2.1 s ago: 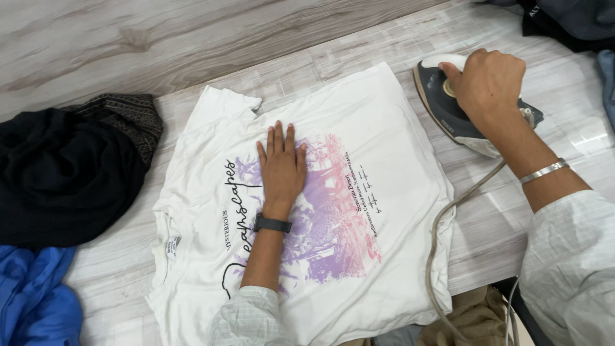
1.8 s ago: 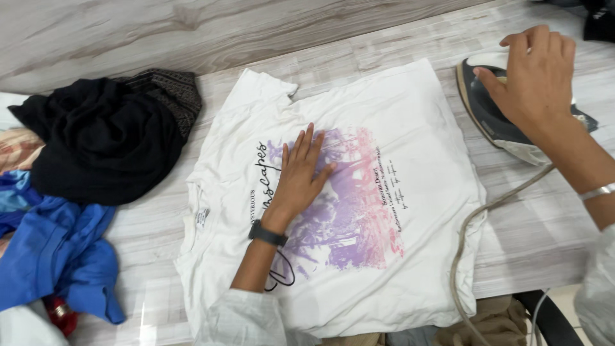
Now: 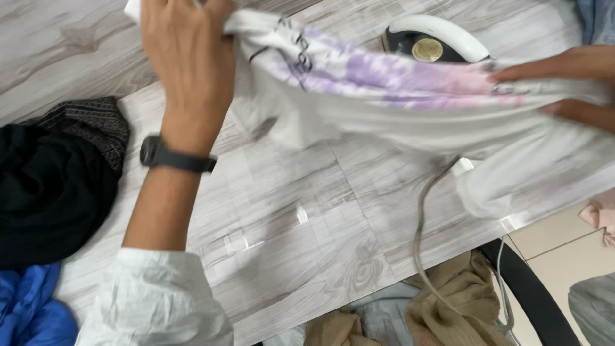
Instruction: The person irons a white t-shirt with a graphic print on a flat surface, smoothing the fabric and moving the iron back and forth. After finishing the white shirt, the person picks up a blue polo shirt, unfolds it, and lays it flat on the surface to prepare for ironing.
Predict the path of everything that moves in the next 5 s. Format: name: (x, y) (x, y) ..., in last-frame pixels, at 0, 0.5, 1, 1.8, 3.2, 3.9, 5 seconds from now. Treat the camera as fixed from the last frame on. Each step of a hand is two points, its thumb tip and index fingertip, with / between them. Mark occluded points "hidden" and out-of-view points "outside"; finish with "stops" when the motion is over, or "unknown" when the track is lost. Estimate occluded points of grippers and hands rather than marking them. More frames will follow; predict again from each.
white graphic t-shirt: (384, 96) (493, 62) outside hidden hidden hidden hidden
blue polo shirt: (29, 308) (29, 308) (29, 308) (29, 308) (242, 185) (323, 113) (285, 91)
black garment with patterned trim: (53, 187) (53, 187) (53, 187) (53, 187) (53, 187) (44, 229) (44, 234)

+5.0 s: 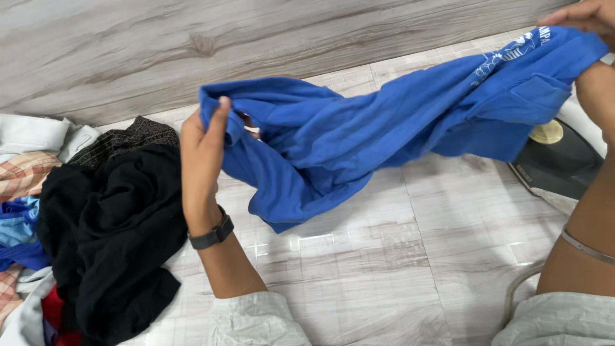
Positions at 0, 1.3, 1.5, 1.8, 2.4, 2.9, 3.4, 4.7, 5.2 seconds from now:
blue polo shirt: (384, 130) (418, 158) (423, 158) (414, 157) (382, 136) (423, 226) (377, 216) (432, 194) (378, 194)
left hand: (227, 101)/(242, 117) (293, 184)/(273, 126) (278, 150)/(272, 134) (285, 102)/(289, 94) (348, 240)/(350, 208) (460, 190)/(442, 162) (349, 168)/(330, 138) (363, 99)/(397, 87) (235, 131)/(267, 116)
right hand: (563, 44)/(550, 22) (519, 68)/(491, 55) (523, 61)/(497, 64) (476, 47)/(446, 58) (546, 73)/(530, 75) (574, 103)/(551, 99) (531, 115)/(513, 103) (458, 196)/(456, 138) (471, 216)/(469, 195)

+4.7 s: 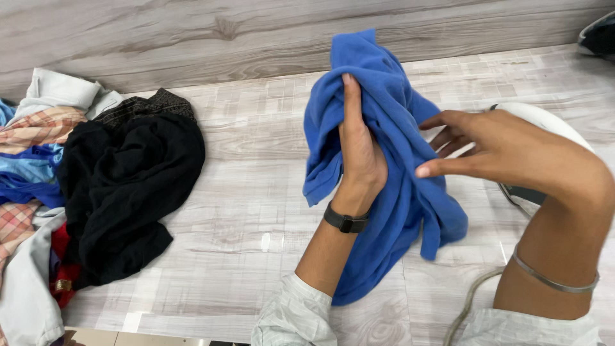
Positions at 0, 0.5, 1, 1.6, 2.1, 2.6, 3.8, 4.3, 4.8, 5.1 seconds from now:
blue polo shirt: (394, 168) (345, 154) (346, 24) (319, 190) (344, 199) (356, 210) (349, 201) (350, 208) (352, 203) (342, 196)
left hand: (346, 83)/(377, 77) (230, 81)/(259, 79) (240, 3)/(248, 15) (242, 147)/(220, 145) (370, 157)/(336, 130) (409, 235)/(387, 193) (297, 124)/(277, 110) (305, 130)/(286, 112) (302, 129)/(281, 113) (289, 126)/(263, 115)
right hand: (420, 175)/(429, 129) (426, 191)/(430, 176) (466, 65)/(471, 34) (364, 226)/(341, 196) (396, 150)/(403, 125) (392, 127)/(402, 113) (390, 103)/(400, 89) (409, 126)/(452, 116) (347, 97)/(369, 85) (342, 97)/(346, 78)

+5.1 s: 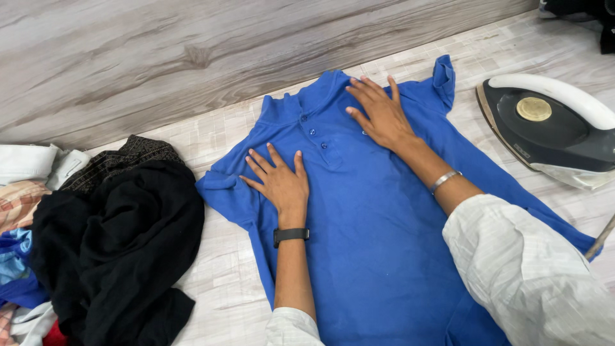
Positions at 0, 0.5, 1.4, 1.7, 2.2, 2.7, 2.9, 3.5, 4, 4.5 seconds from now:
blue polo shirt: (370, 216) (371, 213) (381, 213) (375, 211) (361, 211) (355, 178) (352, 176) (346, 188) (346, 188) (366, 204)
left hand: (299, 153)/(266, 145) (299, 153)/(267, 142) (297, 154)/(267, 143) (296, 154)/(265, 144) (291, 151)/(263, 138) (289, 119)/(266, 105) (286, 111)/(265, 99) (297, 138)/(275, 119) (294, 213)/(278, 194) (412, 345)/(424, 326)
right hand: (351, 113)/(351, 92) (431, 93)/(465, 76) (420, 103)/(444, 82) (403, 97)/(421, 77) (377, 106)/(383, 87) (365, 80)/(375, 60) (365, 81)/(374, 62) (367, 100)/(367, 73) (415, 206)/(404, 171) outside/(576, 253)

